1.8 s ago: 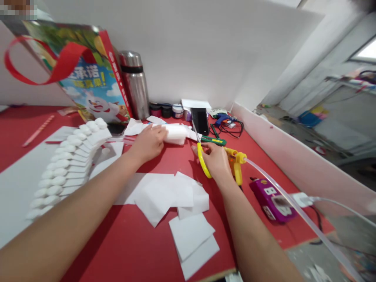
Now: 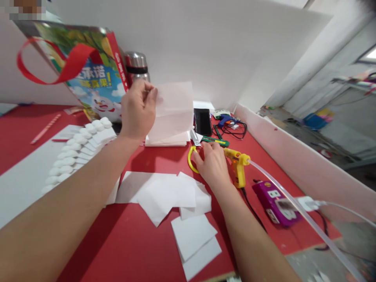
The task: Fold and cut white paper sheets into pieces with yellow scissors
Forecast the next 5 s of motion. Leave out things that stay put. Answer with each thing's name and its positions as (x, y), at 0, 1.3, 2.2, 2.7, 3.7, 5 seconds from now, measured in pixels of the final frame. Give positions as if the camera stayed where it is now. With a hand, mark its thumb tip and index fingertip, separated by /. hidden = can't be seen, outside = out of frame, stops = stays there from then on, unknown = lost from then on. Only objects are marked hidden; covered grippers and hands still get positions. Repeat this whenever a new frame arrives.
white paper sheet: (171, 110) (169, 154) (170, 151) (172, 167) (174, 165) (176, 164)
left hand: (156, 91)/(158, 95) (161, 161)/(156, 144) (156, 156)/(156, 153) (153, 153)/(147, 159) (157, 153)/(157, 157) (161, 161)/(164, 153)
right hand: (196, 152)/(200, 146) (186, 157)/(185, 146) (190, 151)/(189, 149) (190, 147)/(190, 148) (180, 162)/(185, 157) (180, 161)/(186, 160)

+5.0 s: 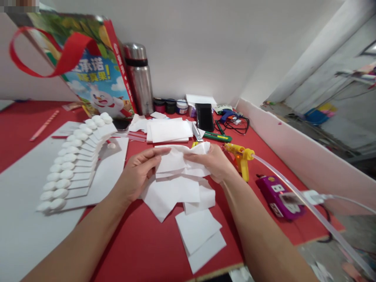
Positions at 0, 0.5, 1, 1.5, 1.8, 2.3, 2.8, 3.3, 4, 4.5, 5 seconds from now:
yellow-handled scissors: (197, 136) (197, 136) (197, 136) (197, 136) (197, 136) (197, 136) (197, 136) (197, 136) (197, 136) (197, 136) (199, 149)
white paper sheet: (179, 160) (178, 160) (178, 160) (179, 156) (178, 157) (181, 158) (183, 160) (183, 151) (180, 158) (171, 158) (164, 149)
left hand: (164, 157)/(167, 149) (174, 167)/(164, 138) (173, 168)/(158, 138) (167, 161)/(167, 144) (166, 162)/(168, 151) (165, 161)/(170, 157) (163, 167)/(164, 168) (173, 165)/(166, 162) (170, 168)/(173, 161) (173, 167)/(172, 152) (165, 155)/(163, 141)
right hand: (184, 157)/(190, 155) (181, 158)/(188, 156) (180, 158)/(188, 156) (188, 159)/(189, 148) (189, 158)/(188, 151) (196, 159)/(194, 153) (202, 154)/(201, 155) (209, 132)/(194, 136) (191, 152)/(193, 133) (197, 149)/(201, 141) (204, 158)/(208, 148)

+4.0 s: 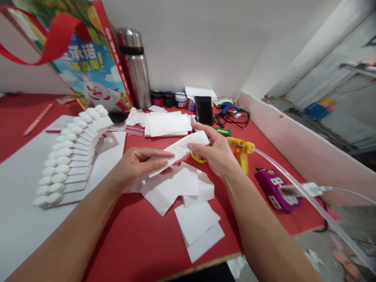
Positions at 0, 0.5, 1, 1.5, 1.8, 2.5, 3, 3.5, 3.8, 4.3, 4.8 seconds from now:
yellow-handled scissors: (197, 154) (197, 154) (199, 142) (208, 145) (201, 158) (197, 158) (196, 158) (196, 158) (196, 158) (196, 158) (206, 139)
white paper sheet: (179, 151) (170, 152) (163, 142) (154, 134) (159, 136) (167, 141) (166, 141) (165, 141) (165, 141) (158, 155) (156, 150)
left hand: (169, 162)/(172, 155) (172, 160)/(170, 146) (163, 148)/(162, 135) (157, 145)/(151, 124) (161, 148)/(155, 126) (168, 154)/(162, 131) (167, 154)/(162, 131) (167, 153)/(160, 129) (166, 154)/(159, 128) (167, 153)/(159, 127) (163, 147)/(156, 126)
right hand: (190, 145)/(193, 126) (197, 143)/(200, 135) (204, 152)/(207, 142) (205, 155)/(204, 149) (197, 170)/(199, 163) (190, 171)/(195, 165) (186, 170)/(191, 164) (185, 170)/(190, 164) (185, 168)/(190, 165) (184, 170)/(191, 166) (190, 141)/(200, 136)

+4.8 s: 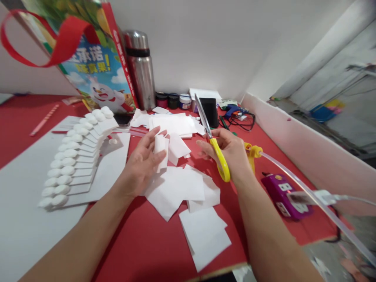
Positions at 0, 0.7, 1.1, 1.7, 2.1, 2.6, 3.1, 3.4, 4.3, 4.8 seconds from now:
yellow-handled scissors: (214, 143) (200, 151) (221, 133) (218, 138) (208, 143) (202, 146) (213, 178) stops
white paper sheet: (161, 153) (165, 153) (162, 168) (186, 187) stops
white paper sheet: hidden hidden hidden hidden hidden (162, 93) (172, 137) (183, 137) (182, 149) (183, 159)
left hand: (169, 151)/(161, 128) (168, 150)/(164, 139) (165, 158)/(168, 143) (167, 142)/(170, 135) (165, 130)/(166, 129) (153, 105)/(140, 103) (165, 143)/(162, 130) (161, 139)/(170, 134) (164, 148)/(165, 137) (154, 150)/(158, 151)
right hand: (196, 144)/(206, 139) (183, 159)/(189, 144) (205, 135)/(211, 130) (209, 138)/(213, 133) (209, 146)/(211, 141) (205, 150)/(207, 143) (206, 134)/(201, 145) (198, 140)/(197, 136) (204, 146)/(199, 138) (209, 146)/(205, 147)

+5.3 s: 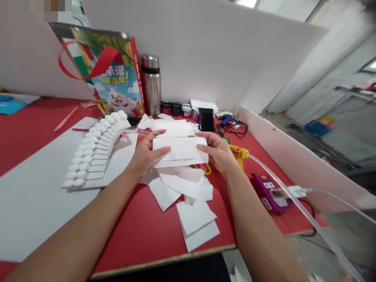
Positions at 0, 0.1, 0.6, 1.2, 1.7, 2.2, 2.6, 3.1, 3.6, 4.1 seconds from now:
white paper sheet: (180, 151) (181, 150) (178, 150) (180, 148) (180, 149) (183, 150) (186, 154) (185, 161) (183, 155) (177, 146)
left hand: (171, 149)/(165, 132) (173, 152)/(170, 138) (172, 146)/(172, 141) (173, 147)/(175, 146) (171, 146)/(170, 156) (169, 157)/(173, 153) (165, 156)/(174, 160) (182, 170)/(188, 165) (182, 167)/(187, 149) (179, 155)/(177, 145)
right hand: (198, 147)/(198, 136) (199, 145)/(199, 134) (192, 148)/(190, 141) (190, 150)/(189, 144) (191, 152)/(191, 147) (200, 144)/(199, 145) (203, 146)/(205, 150) (199, 150)/(201, 153) (192, 144)/(196, 133) (201, 148)/(205, 142)

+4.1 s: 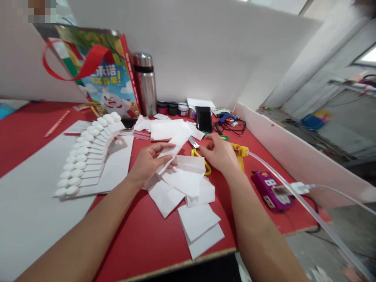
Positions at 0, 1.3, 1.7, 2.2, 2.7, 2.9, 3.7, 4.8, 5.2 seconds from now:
yellow-handled scissors: (197, 150) (206, 172) (202, 169) (200, 169) (200, 169) (200, 171) (203, 176) (200, 143) (199, 143)
white paper sheet: (175, 146) (166, 138) (172, 145) (175, 145) (175, 145) (175, 146) (170, 157) stops
left hand: (177, 156)/(175, 146) (168, 150)/(165, 129) (172, 157)/(173, 135) (175, 159)/(176, 137) (175, 160)/(176, 136) (175, 160)/(175, 136) (177, 164)/(180, 143) (174, 160)/(178, 144) (175, 158)/(179, 145)
right hand: (200, 147)/(203, 141) (200, 185)/(201, 175) (195, 181)/(198, 177) (192, 182)/(197, 176) (189, 181)/(195, 174) (187, 180)/(194, 175) (190, 185)/(196, 179) (203, 147)/(206, 141) (202, 144)/(203, 139)

